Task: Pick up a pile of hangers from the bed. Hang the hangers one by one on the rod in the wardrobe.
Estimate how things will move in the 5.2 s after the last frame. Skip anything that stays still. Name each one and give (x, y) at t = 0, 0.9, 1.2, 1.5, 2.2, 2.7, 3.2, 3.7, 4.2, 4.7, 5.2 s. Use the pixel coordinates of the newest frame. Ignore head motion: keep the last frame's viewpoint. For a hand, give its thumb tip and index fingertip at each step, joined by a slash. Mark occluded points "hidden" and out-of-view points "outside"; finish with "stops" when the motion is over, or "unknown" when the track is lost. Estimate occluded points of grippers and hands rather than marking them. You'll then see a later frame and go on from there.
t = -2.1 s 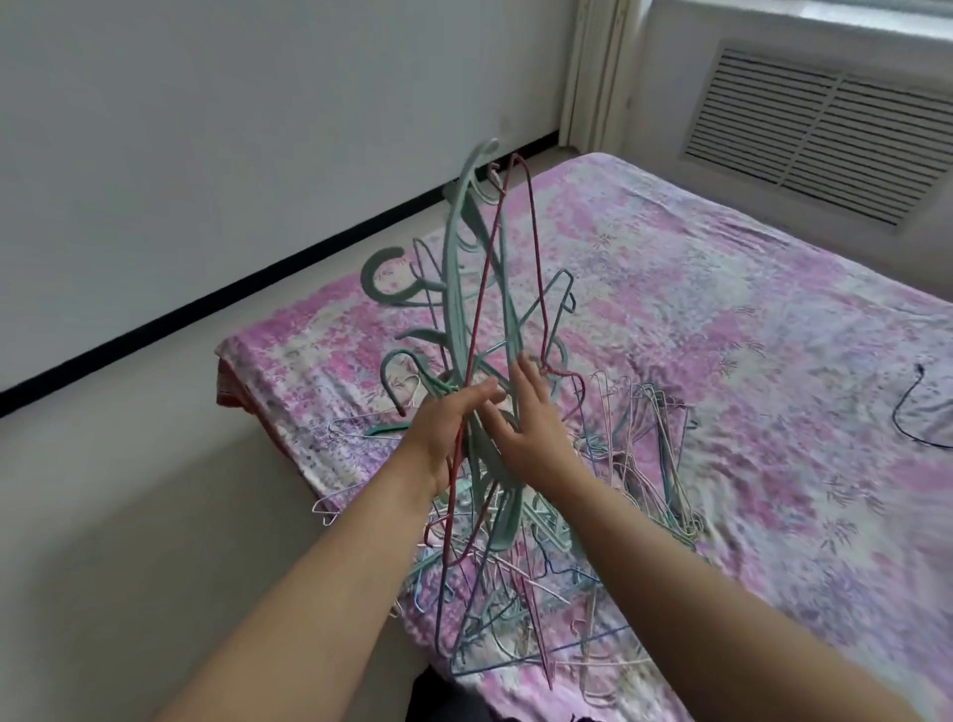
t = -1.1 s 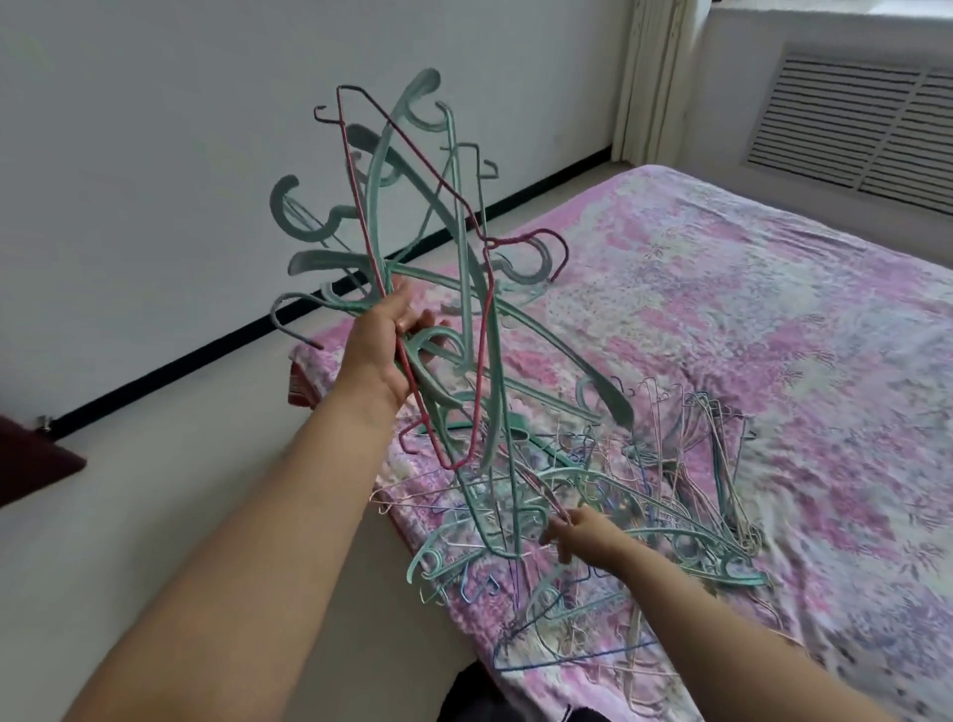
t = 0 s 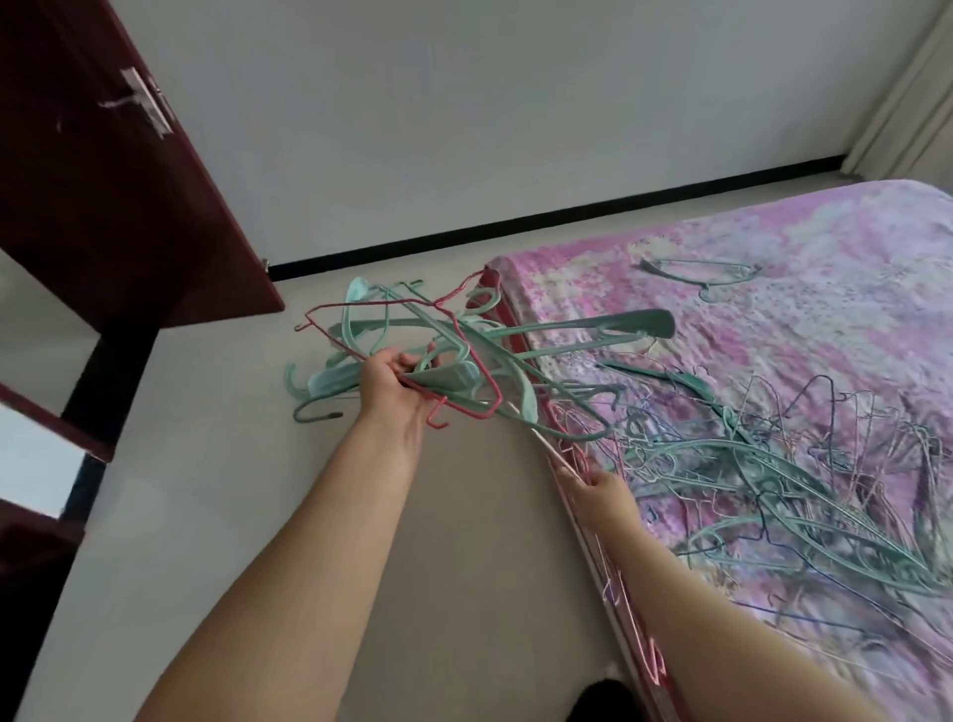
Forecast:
bunch of hangers: (439, 357) (623, 416) (641, 424) (582, 442) (418, 579) outside outside outside hidden hidden hidden
pink wire hanger: (603, 543) (732, 419) (722, 425) (651, 434) (469, 548) outside outside hidden hidden hidden hidden
white wire hanger: (536, 435) (600, 461) (622, 471) (644, 480) (458, 569) outside outside outside outside outside hidden
red wire hanger: (417, 350) (631, 394) (637, 402) (569, 422) (380, 559) outside outside outside hidden hidden hidden
green wire hanger: hidden (662, 522) (693, 520) (626, 517) (462, 655) outside outside outside outside hidden hidden
left hand: (412, 362)/(396, 365) (650, 378)/(638, 383) (669, 385)/(656, 380) (574, 400)/(588, 407) (354, 520)/(376, 531) outside outside unknown
right hand: (560, 471)/(576, 497) (693, 394)/(675, 394) (648, 412)/(643, 394) (705, 411)/(687, 404) (537, 596)/(525, 515) outside outside outside unknown

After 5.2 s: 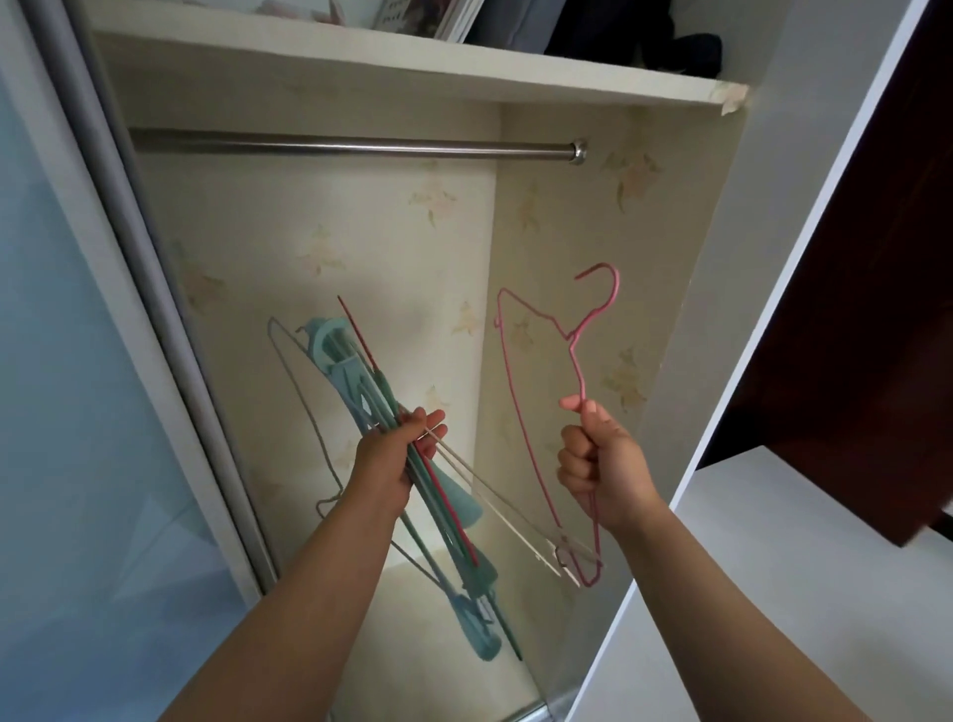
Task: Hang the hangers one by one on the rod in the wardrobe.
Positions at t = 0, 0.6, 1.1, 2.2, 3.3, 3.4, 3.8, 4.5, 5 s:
bunch of hangers: (410, 469) (412, 456) (400, 448) (384, 486) (427, 434) (428, 435) (430, 442) (413, 452) (414, 451)
pink wire hanger: (551, 417) (570, 452) (559, 448) (559, 399) (558, 243) (565, 257) stops
white wire hanger: (506, 514) (504, 479) (500, 469) (475, 527) (521, 461) (527, 462) (527, 450) (514, 410) (527, 346)
red wire hanger: (410, 439) (412, 427) (400, 416) (374, 450) (420, 400) (427, 404) (436, 413) (412, 423) (421, 423)
green wire hanger: (447, 514) (447, 478) (451, 484) (423, 513) (466, 456) (475, 463) (467, 454) (427, 437) (444, 464)
left hand: (427, 416)/(426, 415) (409, 386)/(411, 389) (410, 386)/(414, 398) (374, 416)/(378, 424) (417, 364)/(419, 361) (426, 368)/(428, 364) (426, 370)/(427, 365) (371, 378)/(382, 378) (399, 378)/(403, 377)
right hand: (582, 408)/(562, 408) (566, 434)/(546, 426) (549, 433)/(537, 430) (599, 397)/(582, 389) (561, 290)/(560, 256) (517, 356)/(512, 342) (526, 460)/(524, 489) (623, 459)/(605, 477) (673, 382)/(672, 449)

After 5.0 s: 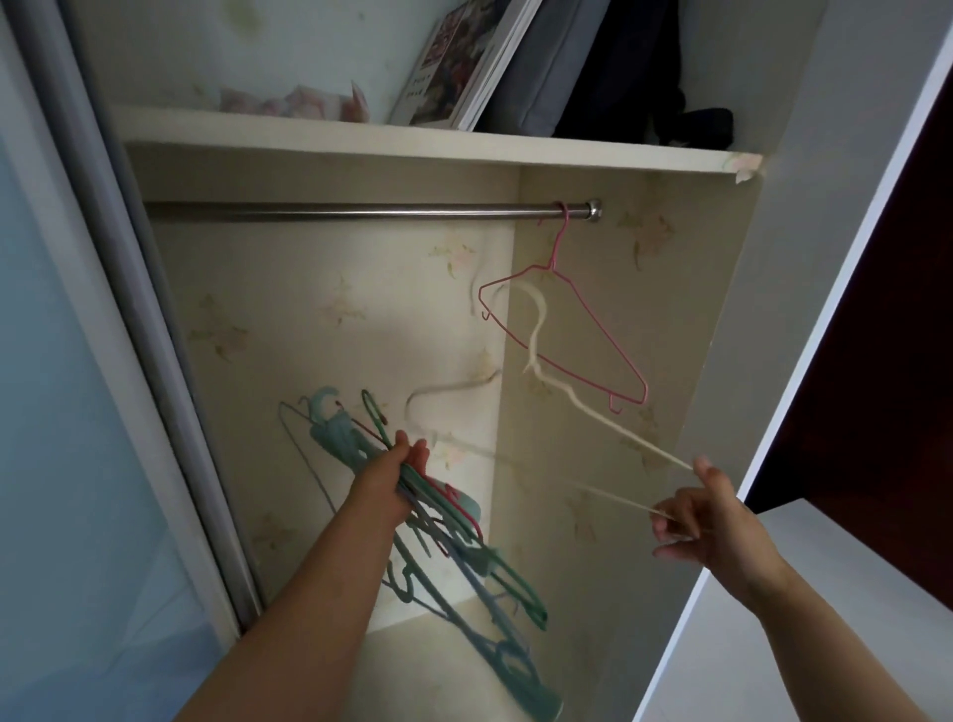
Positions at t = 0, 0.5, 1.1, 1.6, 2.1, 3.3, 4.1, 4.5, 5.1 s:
bunch of hangers: (424, 514) (454, 497) (465, 520) (493, 522) (479, 543) (436, 590) (460, 560) (458, 553) (425, 513)
white wire hanger: (536, 424) (558, 325) (567, 337) stops
red wire hanger: (432, 484) (469, 468) (487, 483) (510, 478) (494, 497) (549, 491) (543, 539) (496, 482) (537, 331)
green wire hanger: (454, 529) (499, 505) (524, 527) (544, 570) (478, 614) (470, 643) (482, 622) (451, 635) (458, 581)
left hand: (411, 436)/(415, 436) (447, 426)/(447, 427) (471, 441)/(474, 442) (510, 457)/(515, 452) (491, 483)/(510, 480) (445, 497)/(450, 513) (489, 481)/(502, 486) (505, 490)/(508, 499) (431, 432)/(432, 444)
right hand: (696, 454)/(697, 528) (605, 329)/(588, 379) (561, 494)/(540, 523) (551, 547)/(543, 565) (559, 507)/(567, 517) (543, 471)/(540, 479) (536, 585)/(533, 610) (485, 480)/(467, 539) (578, 371)/(556, 392)

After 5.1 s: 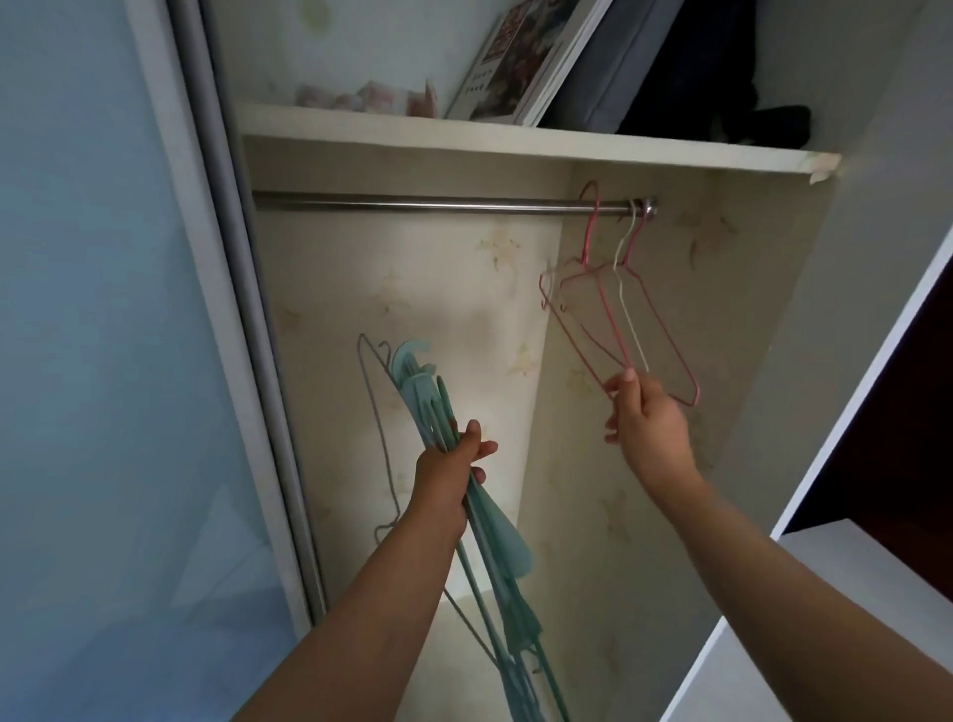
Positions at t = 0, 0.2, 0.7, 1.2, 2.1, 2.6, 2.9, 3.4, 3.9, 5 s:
bunch of hangers: (469, 499) (469, 494) (485, 517) (485, 509) (476, 499) (465, 509) (426, 528) (425, 513) (467, 502) (499, 491)
red wire hanger: (593, 327) (593, 308) (616, 330) stops
green wire hanger: (499, 566) (496, 552) (532, 542) (550, 506) (532, 570) (515, 600) (503, 595) (583, 461) (602, 329) (598, 324)
teal plastic hanger: hidden hidden (477, 465) (492, 465) (472, 469) (456, 479) (435, 490) (427, 468) (462, 449) (500, 454)
left hand: (479, 421)/(477, 432) (485, 414)/(485, 435) (498, 440)/(507, 439) (506, 438)/(512, 438) (504, 431)/(505, 442) (478, 427)/(481, 443) (466, 450)/(459, 463) (421, 424)/(438, 444) (458, 410)/(467, 425) (505, 428)/(518, 418)
right hand: (629, 370)/(605, 389) (639, 333)/(616, 351) (521, 490)/(523, 511) (549, 492)/(546, 519) (562, 500)/(544, 460) (559, 503)/(572, 507) (590, 499)/(616, 531) (667, 485)/(683, 537) (622, 349)/(605, 375) (538, 501)/(530, 494)

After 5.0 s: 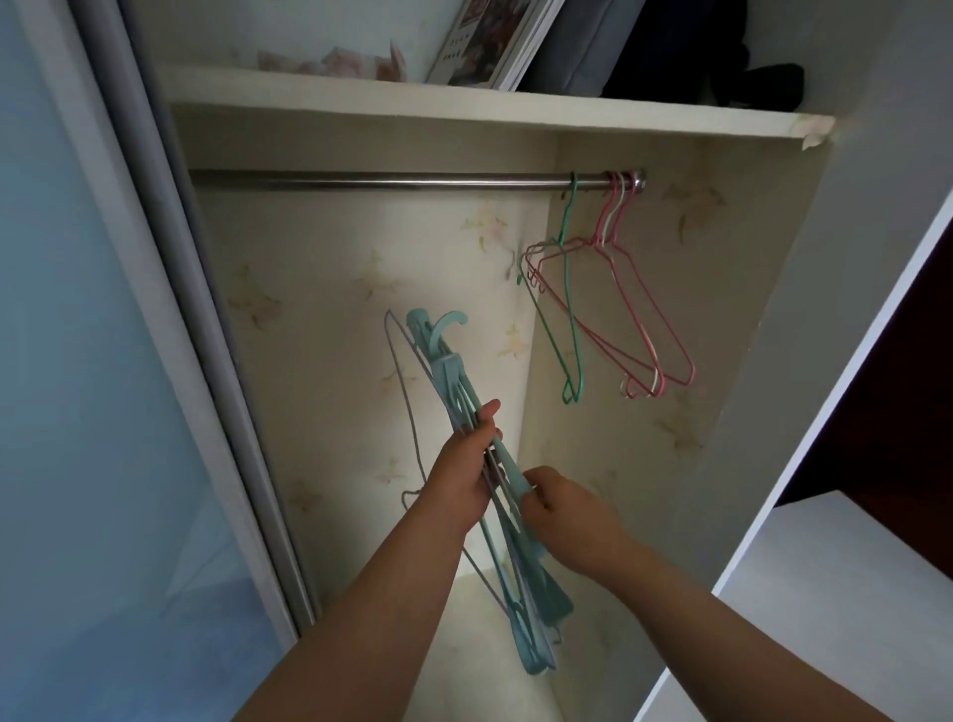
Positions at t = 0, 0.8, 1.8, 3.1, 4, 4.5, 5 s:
bunch of hangers: (484, 476) (448, 475) (472, 482) (465, 506) (372, 539) (394, 507) (448, 471)
teal plastic hanger: (484, 439) (533, 262) (567, 280) stops
teal plastic hanger: hidden (467, 475) (472, 475) (503, 460) (538, 503) (570, 398) (562, 278)
left hand: (490, 412)/(503, 402) (451, 404)/(464, 413) (466, 402)/(475, 398) (478, 422)/(491, 426) (359, 444)/(396, 459) (407, 416)/(432, 441) (466, 382)/(472, 398)
right hand: (524, 486)/(516, 479) (609, 278)/(600, 297) (566, 366)/(581, 337) (542, 495)/(540, 472) (622, 452)/(647, 455) (621, 412)/(630, 438) (564, 278)/(556, 268)

